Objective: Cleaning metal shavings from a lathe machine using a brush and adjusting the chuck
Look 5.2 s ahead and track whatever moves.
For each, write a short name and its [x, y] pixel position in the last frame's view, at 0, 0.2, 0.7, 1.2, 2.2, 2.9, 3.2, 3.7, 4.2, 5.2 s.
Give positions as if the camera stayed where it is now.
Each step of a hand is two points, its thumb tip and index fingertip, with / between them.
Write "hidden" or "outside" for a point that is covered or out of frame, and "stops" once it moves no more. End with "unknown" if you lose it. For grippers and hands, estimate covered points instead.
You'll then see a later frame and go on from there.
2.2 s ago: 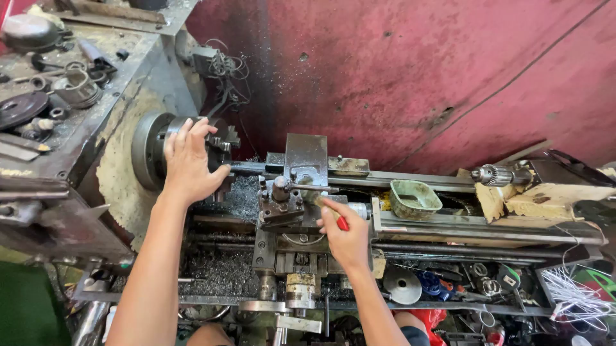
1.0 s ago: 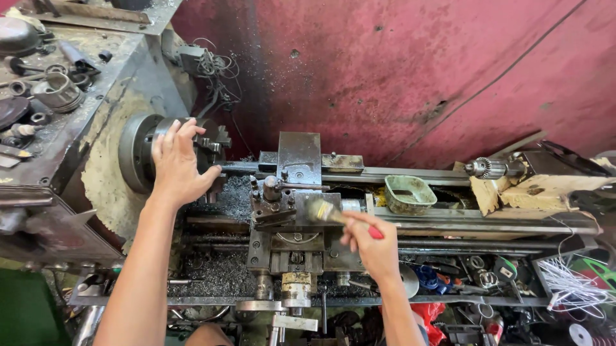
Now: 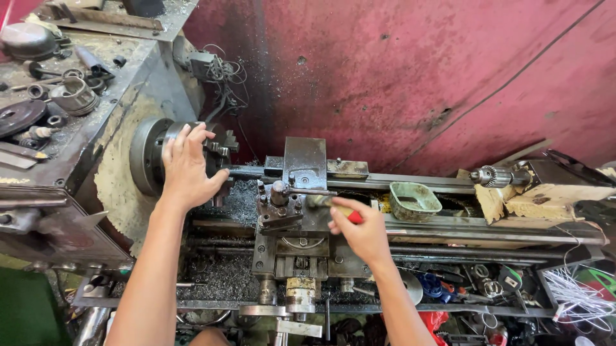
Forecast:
red-handled paintbrush: [336, 208] [342, 243] [343, 213] [354, 212] [362, 240] [360, 219] [357, 242] [356, 249] [362, 264] [363, 251]
right hand: [334, 214]/[331, 200] [340, 249]/[334, 239] [343, 216]/[339, 210] [355, 216]/[350, 209] [363, 238]/[355, 251] [363, 220]/[356, 221] [360, 244]/[353, 241] [349, 249]/[354, 235] [362, 269]/[355, 264] [355, 253]/[357, 240]

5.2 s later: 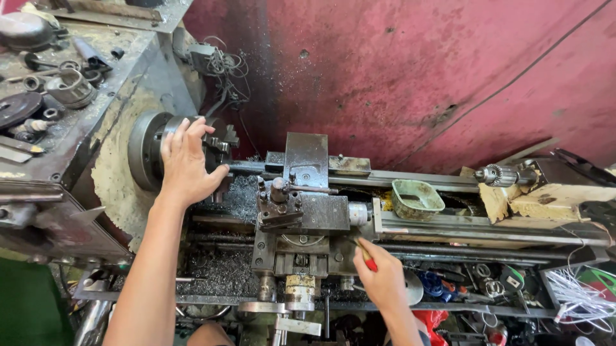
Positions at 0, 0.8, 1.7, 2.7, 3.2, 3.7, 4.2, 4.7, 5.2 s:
red-handled paintbrush: [363, 251] [360, 257] [353, 248] [355, 260] [364, 284] [359, 303] [386, 301] [383, 279] [367, 275]
right hand: [356, 253]/[358, 239] [353, 261]/[354, 244] [344, 247]/[347, 233] [348, 265]/[347, 251] [364, 293]/[361, 276] [361, 312]/[356, 300] [386, 308]/[385, 293] [384, 288]/[384, 273] [365, 284]/[364, 270]

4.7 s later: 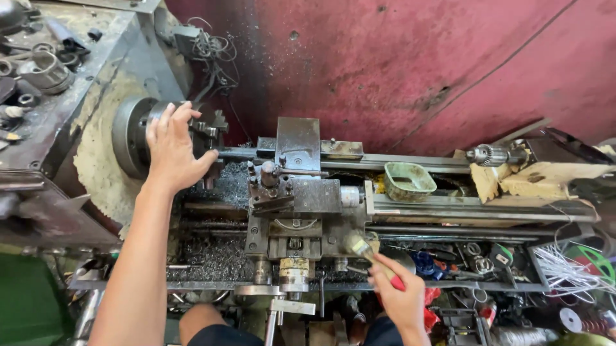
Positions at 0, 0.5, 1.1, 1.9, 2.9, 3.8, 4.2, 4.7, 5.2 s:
red-handled paintbrush: [373, 260] [358, 257] [367, 265] [373, 155] [307, 134] [291, 151] [301, 105] [296, 125] [288, 148]
left hand: [211, 155]/[197, 119] [211, 155]/[195, 119] [213, 155]/[196, 120] [213, 128]/[198, 117] [218, 118]/[194, 109] [205, 117]/[195, 114] stops
right hand: [375, 269]/[374, 255] [356, 266]/[355, 252] [368, 272]/[364, 259] [381, 154]/[375, 154] [311, 132]/[307, 131] [293, 145]/[290, 150] [304, 103]/[299, 100] [297, 118]/[294, 120] [287, 141]/[283, 147]

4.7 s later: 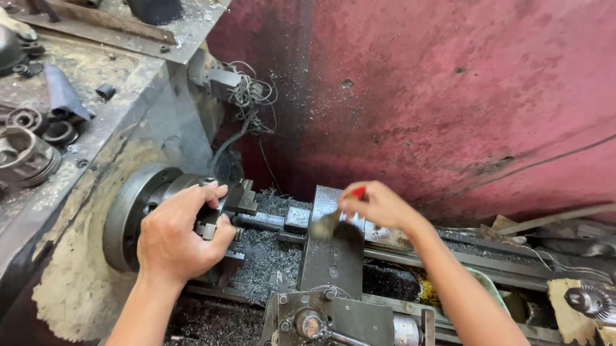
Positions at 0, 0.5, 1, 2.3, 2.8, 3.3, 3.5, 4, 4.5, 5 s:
red-handled paintbrush: [338, 211] [325, 249] [350, 177] [359, 196] [342, 253] [370, 181] [362, 222] [377, 195] [367, 238] [372, 235]
right hand: [341, 205]/[336, 203] [326, 241]/[319, 244] [354, 175]/[351, 171] [363, 194]/[359, 191] [345, 248]/[340, 251] [374, 181]/[372, 176] [368, 216]/[361, 212] [382, 194]/[378, 189] [372, 231]/[367, 231] [374, 227]/[374, 235]

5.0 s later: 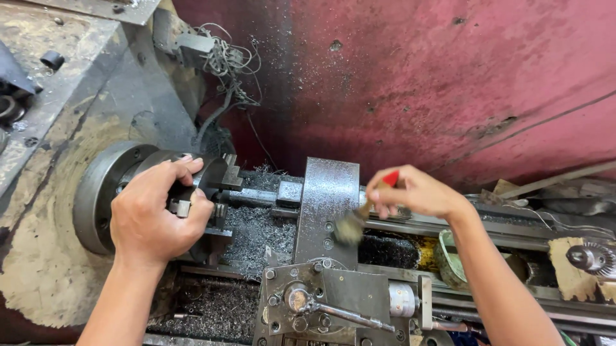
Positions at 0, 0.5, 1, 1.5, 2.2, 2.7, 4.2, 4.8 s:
red-handled paintbrush: [367, 206] [384, 154] [380, 203] [369, 229] [359, 229] [355, 161] [324, 155] [288, 158]
left hand: [194, 196]/[189, 188] [199, 190]/[189, 191] stops
right hand: [368, 197]/[369, 206] [387, 158]/[385, 149] [385, 198]/[380, 195] [371, 223]/[365, 225] [361, 220]/[355, 222] [360, 161]/[356, 153] [333, 151]/[330, 146] [291, 155]/[287, 151]

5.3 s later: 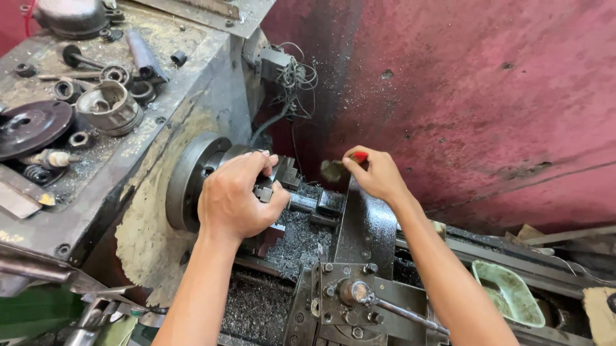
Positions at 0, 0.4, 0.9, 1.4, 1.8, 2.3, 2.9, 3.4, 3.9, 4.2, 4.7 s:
red-handled paintbrush: [344, 164] [343, 180] [342, 189] [341, 182] [345, 170] [348, 165] [340, 169] [336, 189] [376, 195] [418, 192] [415, 195]
right hand: [346, 163]/[342, 158] [344, 175]/[341, 175] [337, 181]/[345, 185] [333, 179]/[344, 186] [342, 162]/[353, 167] [346, 159]/[355, 165] [338, 170]/[338, 167] [333, 183]/[335, 184] [379, 188]/[374, 188] [429, 187]/[425, 185] [427, 192]/[423, 190]

